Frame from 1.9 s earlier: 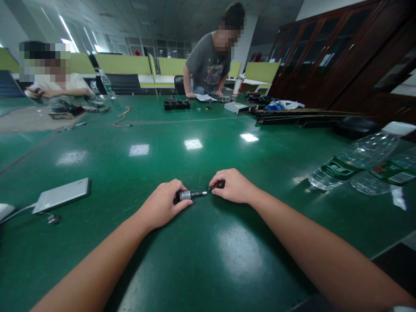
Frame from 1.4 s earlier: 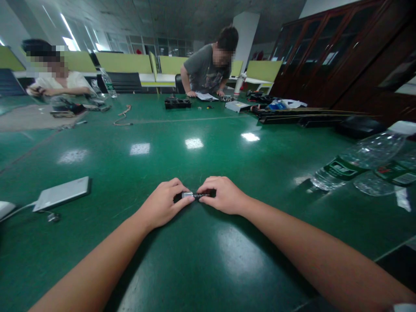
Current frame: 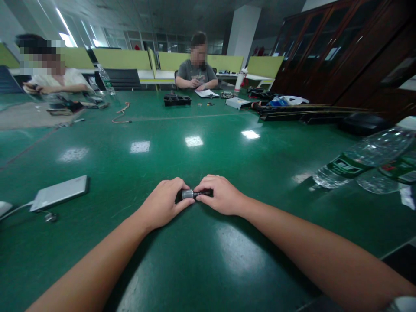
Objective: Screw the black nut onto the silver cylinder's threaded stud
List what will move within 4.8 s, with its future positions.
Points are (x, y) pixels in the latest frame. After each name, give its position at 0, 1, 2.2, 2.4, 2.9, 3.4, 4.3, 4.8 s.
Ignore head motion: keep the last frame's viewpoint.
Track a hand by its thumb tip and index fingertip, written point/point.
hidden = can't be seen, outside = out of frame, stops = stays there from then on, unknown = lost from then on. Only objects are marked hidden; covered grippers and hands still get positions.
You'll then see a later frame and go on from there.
black nut: (206, 192) (208, 193) (211, 191) (212, 190) (215, 188) (216, 186) (205, 188) (206, 189)
right hand: (197, 198)/(193, 196) (200, 199)/(196, 196) (202, 198)/(200, 196) (203, 197)/(200, 194) (206, 196)/(203, 192) (211, 193)/(207, 190) (194, 196)/(193, 192) (197, 194)/(192, 190)

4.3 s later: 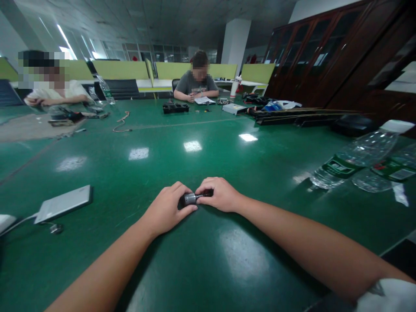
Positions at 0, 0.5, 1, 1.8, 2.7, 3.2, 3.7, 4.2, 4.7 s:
black nut: (207, 193) (208, 194) (203, 190) (205, 192) (208, 193) (210, 192) (212, 190) (213, 187) (209, 190)
left hand: (196, 206)/(193, 198) (192, 200)/(194, 193) (192, 199)/(192, 193) (190, 203)/(190, 194) (189, 204)/(189, 195) (190, 204)/(189, 196) (191, 204)/(189, 196) (190, 201)/(188, 194) (191, 198)/(188, 196)
right hand: (197, 201)/(195, 198) (199, 199)/(194, 195) (196, 197)/(193, 195) (197, 199)/(194, 196) (198, 200)/(197, 197) (201, 199)/(199, 196) (206, 197)/(204, 195) (209, 193)/(209, 191) (202, 195)/(198, 194)

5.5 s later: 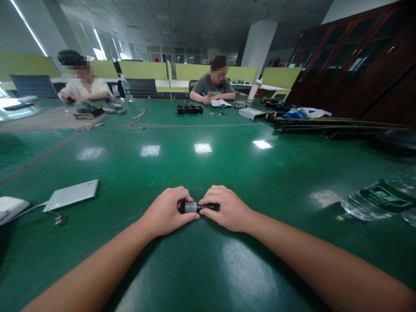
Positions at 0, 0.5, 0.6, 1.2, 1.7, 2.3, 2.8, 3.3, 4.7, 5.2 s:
black nut: (212, 206) (214, 206) (215, 206) (216, 206) (217, 205) (219, 204) (219, 201) (219, 200) (214, 208) (216, 207)
right hand: (200, 212)/(197, 209) (204, 212)/(200, 209) (204, 212)/(200, 209) (203, 213)/(201, 210) (205, 212)/(203, 209) (208, 211)/(207, 208) (210, 207)/(209, 204) (213, 204)/(211, 202) (203, 214)/(200, 211) (205, 214)/(201, 211)

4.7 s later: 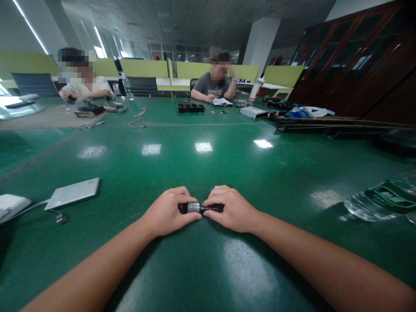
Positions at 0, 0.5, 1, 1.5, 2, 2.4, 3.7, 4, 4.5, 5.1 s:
right hand: (205, 213)/(201, 210) (206, 213)/(203, 210) (207, 212)/(204, 209) (208, 211)/(206, 209) (209, 210)/(207, 208) (211, 209)/(210, 207) (207, 209)/(201, 205) stops

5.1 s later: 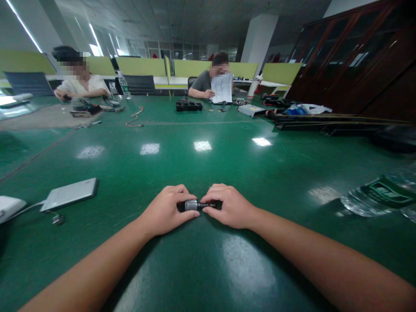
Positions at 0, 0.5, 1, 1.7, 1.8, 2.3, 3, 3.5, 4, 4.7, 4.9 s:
black nut: (215, 205) (216, 204) (217, 203) (218, 203) (218, 203) (219, 201) (222, 190) (218, 199) (214, 204) stops
left hand: (199, 214)/(200, 204) (199, 214)/(200, 204) (199, 214)/(200, 204) (199, 213)/(200, 204) (200, 213)/(200, 204) (198, 210)/(198, 202) (196, 205)/(196, 198) (198, 211)/(199, 195) (202, 211)/(201, 203) stops
right hand: (204, 210)/(200, 206) (203, 212)/(201, 207) (204, 209)/(202, 207) (206, 209)/(203, 206) (207, 209)/(204, 206) (208, 206)/(206, 204) (218, 194)/(215, 192) (207, 205)/(202, 199) (203, 207)/(198, 205) (205, 208)/(201, 205) (206, 208)/(202, 205)

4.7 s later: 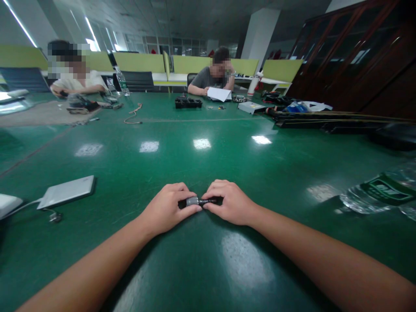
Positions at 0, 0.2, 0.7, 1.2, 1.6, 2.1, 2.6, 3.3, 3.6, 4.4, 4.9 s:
black nut: (215, 200) (216, 200) (217, 200) (217, 200) (218, 198) (219, 195) (219, 193) (213, 202) (214, 202) (216, 201) (218, 201)
left hand: (201, 207)/(201, 201) (201, 207)/(200, 201) (200, 207)/(200, 201) (199, 207)/(200, 201) (198, 206)/(198, 200) (195, 203)/(195, 199) (194, 201)/(194, 199) (198, 213)/(193, 204) stops
right hand: (204, 205)/(200, 202) (205, 205)/(201, 202) (206, 205)/(202, 202) (206, 204)/(202, 202) (207, 203)/(203, 200) (210, 200)/(206, 197) (211, 197)/(206, 194) (201, 207)/(197, 204) (203, 208)/(199, 205) (205, 207)/(200, 205) (206, 207)/(201, 204)

